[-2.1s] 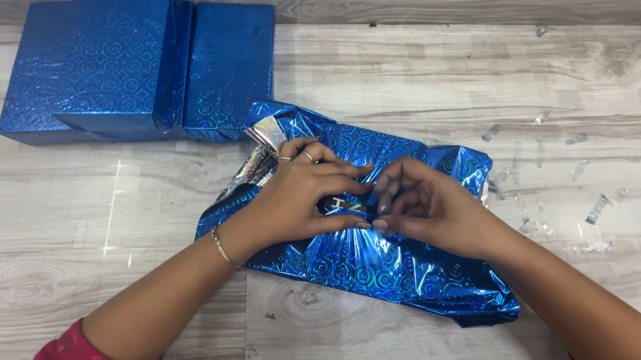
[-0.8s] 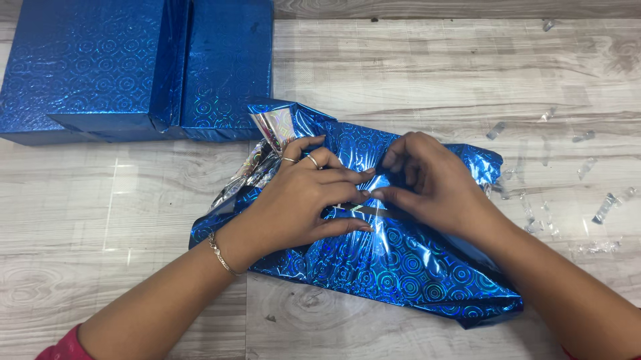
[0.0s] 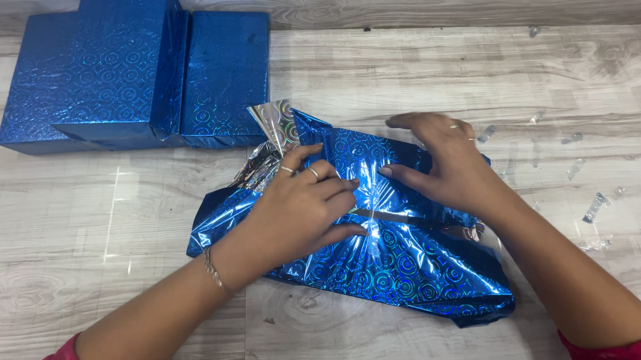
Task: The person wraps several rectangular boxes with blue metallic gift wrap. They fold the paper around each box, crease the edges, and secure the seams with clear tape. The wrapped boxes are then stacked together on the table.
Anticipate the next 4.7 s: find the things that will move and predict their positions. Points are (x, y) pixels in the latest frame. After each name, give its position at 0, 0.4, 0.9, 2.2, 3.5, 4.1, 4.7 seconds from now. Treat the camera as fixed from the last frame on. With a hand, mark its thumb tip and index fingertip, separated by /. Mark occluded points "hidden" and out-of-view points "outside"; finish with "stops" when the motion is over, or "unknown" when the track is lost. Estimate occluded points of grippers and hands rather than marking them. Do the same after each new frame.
black printed box in blue foil wrap: (366, 210) (369, 204) (377, 163) (358, 109) (331, 139) (354, 136) (360, 139)
left hand: (358, 235)/(350, 202) (332, 266)/(354, 238) (288, 177)/(294, 142) unknown
right hand: (383, 175)/(393, 124) (396, 173)/(402, 144) (486, 149)/(464, 164) (424, 133)/(427, 65) (408, 150)/(419, 107) (411, 142)/(449, 78) (442, 109)/(433, 94)

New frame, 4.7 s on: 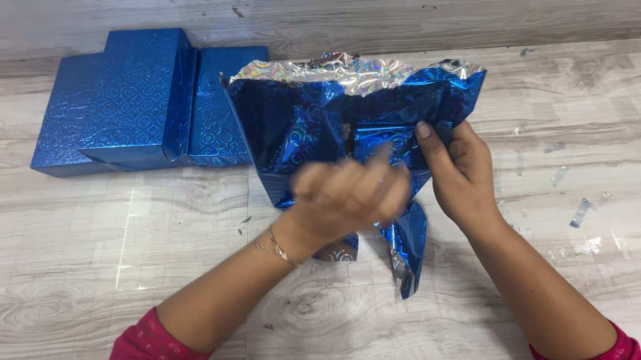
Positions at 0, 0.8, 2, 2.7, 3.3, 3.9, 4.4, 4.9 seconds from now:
black printed box in blue foil wrap: (351, 158) (343, 161) (353, 162) (347, 169) (347, 171) (329, 202) (322, 229) (337, 229)
left hand: (392, 159)/(402, 156) (401, 187)/(405, 159) (287, 141)/(285, 134) (297, 155)/(285, 117) (304, 171)/(246, 69) (303, 153)/(315, 127) (341, 175)/(362, 145) (280, 279)/(313, 237)
right hand: (422, 130)/(413, 117) (498, 76)/(510, 24) (389, 146)/(445, 97) (404, 143)/(422, 128) (390, 188)/(420, 138) (467, 163)/(450, 145) (406, 210)/(403, 182) (389, 207)/(373, 194)

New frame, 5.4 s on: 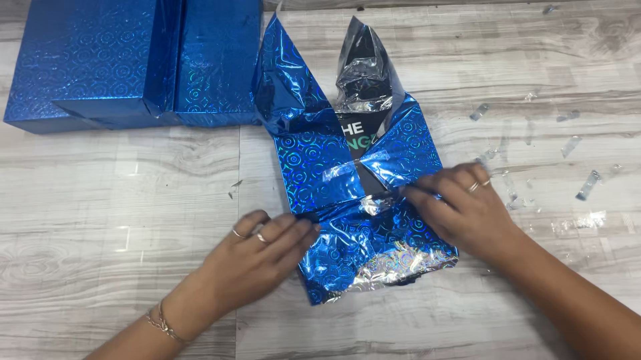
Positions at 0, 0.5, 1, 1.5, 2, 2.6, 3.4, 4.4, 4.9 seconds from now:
black printed box in blue foil wrap: (359, 170) (358, 170) (355, 160) (352, 147) (349, 147) (359, 154) (350, 154) (341, 148) (344, 153)
left hand: (291, 256)/(311, 232) (291, 253)/(308, 233) (279, 171)/(272, 173) (277, 147)/(267, 123) (278, 131)/(261, 110) (367, 175)/(355, 115) (366, 193)/(354, 114) (321, 222)/(376, 132) (313, 226)/(381, 134)
right hand: (418, 205)/(406, 192) (447, 305)/(420, 212) (435, 160)/(436, 164) (419, 146)/(435, 126) (412, 146)/(427, 91) (388, 238)/(426, 150) (442, 265)/(434, 251) (424, 237)/(405, 208) (406, 272)/(457, 235)

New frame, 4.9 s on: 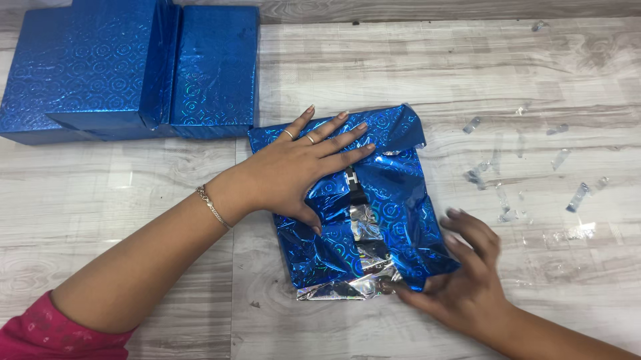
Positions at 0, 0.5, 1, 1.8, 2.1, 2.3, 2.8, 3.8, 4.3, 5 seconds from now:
black printed box in blue foil wrap: (340, 165) (341, 168) (341, 167) (337, 163) (330, 162) (331, 156) (335, 158) (332, 161) (331, 169) (354, 160)
left hand: (310, 237)/(376, 148) (306, 236)/(379, 157) (320, 254)/(353, 185) (297, 320)/(324, 227) (306, 286)/(326, 226) (304, 247)/(311, 210) (290, 162)/(272, 140) (286, 151)/(275, 118) (287, 159)/(277, 137) (294, 137)/(305, 106)
right hand: (401, 282)/(450, 245) (463, 316)/(437, 294) (417, 229)/(391, 215) (417, 160)/(411, 152) (407, 144)/(402, 133) (410, 130)/(400, 131) (404, 116)/(397, 116) (388, 116)/(395, 111) (382, 120)/(392, 124) (383, 201)/(401, 196)

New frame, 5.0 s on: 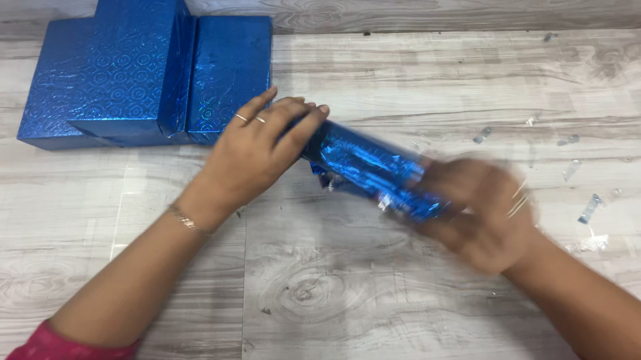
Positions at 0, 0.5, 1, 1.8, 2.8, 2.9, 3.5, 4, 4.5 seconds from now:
black printed box in blue foil wrap: (361, 168) (356, 157) (342, 156) (299, 72) (314, 74) (335, 75) (403, 90) (440, 112) (440, 112)
blue gift box with wrinkled foil: (52, 80) (52, 80) (52, 80) (52, 80) (97, 71) (117, 70) (171, 82) (160, 65) (389, 86)
blue foil-wrapped gift box: (125, 58) (125, 58) (125, 58) (135, 51) (248, 61) (270, 61) (337, 73) (335, 66) (335, 66)
blue foil-wrapped gift box: (230, 72) (230, 72) (230, 72) (230, 72) hidden hidden (291, 38) (287, 33) (287, 33)
blue foil-wrapped gift box: hidden hidden hidden (144, 138) (164, 67) (183, 67) (240, 78) (230, 57) (230, 57)
left hand: (301, 146)/(313, 116) (306, 168)/(310, 125) (325, 165)/(291, 119) (135, 65)/(91, 45) (113, 75)/(57, 60) (133, 77)/(82, 63) (213, 110)/(123, 51) (207, 106)/(114, 35) (385, 184)/(327, 72)
right hand: (390, 209)/(407, 204) (329, 248)/(325, 243) (355, 233)/(389, 139) (301, 154)/(336, 76) (315, 156)/(351, 75) (332, 161)/(371, 78) (388, 168)/(427, 86) (367, 179)/(390, 105) (392, 201)/(425, 126)

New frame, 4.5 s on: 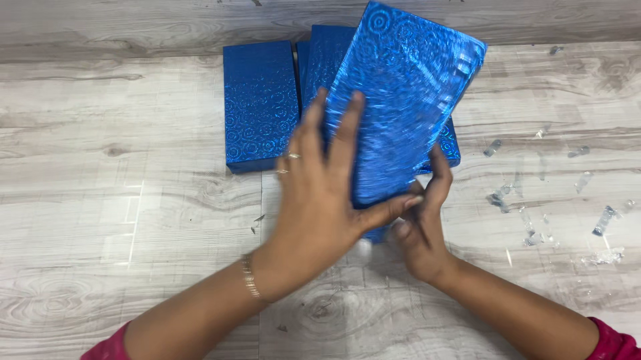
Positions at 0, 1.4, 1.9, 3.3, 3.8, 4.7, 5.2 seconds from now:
blue gift box with wrinkled foil: (401, 110) (394, 120) (383, 123) (388, 134) (389, 137) (387, 124) (386, 119)
blue foil-wrapped gift box: (325, 60) (315, 93) (307, 94) (310, 109) (301, 113) (301, 128) (301, 119)
left hand: (398, 201)/(343, 98) (262, 110)/(266, 100) (250, 105)/(260, 92) (287, 147)/(271, 87) (298, 205)/(267, 71) (306, 152)/(281, 93) (323, 205)/(323, 132)
right hand: (405, 217)/(435, 146) (415, 161)/(430, 134) (473, 115)/(472, 106) (399, 185)/(407, 147) (409, 194)/(398, 157) (419, 176)/(423, 135) (378, 206)/(431, 131)

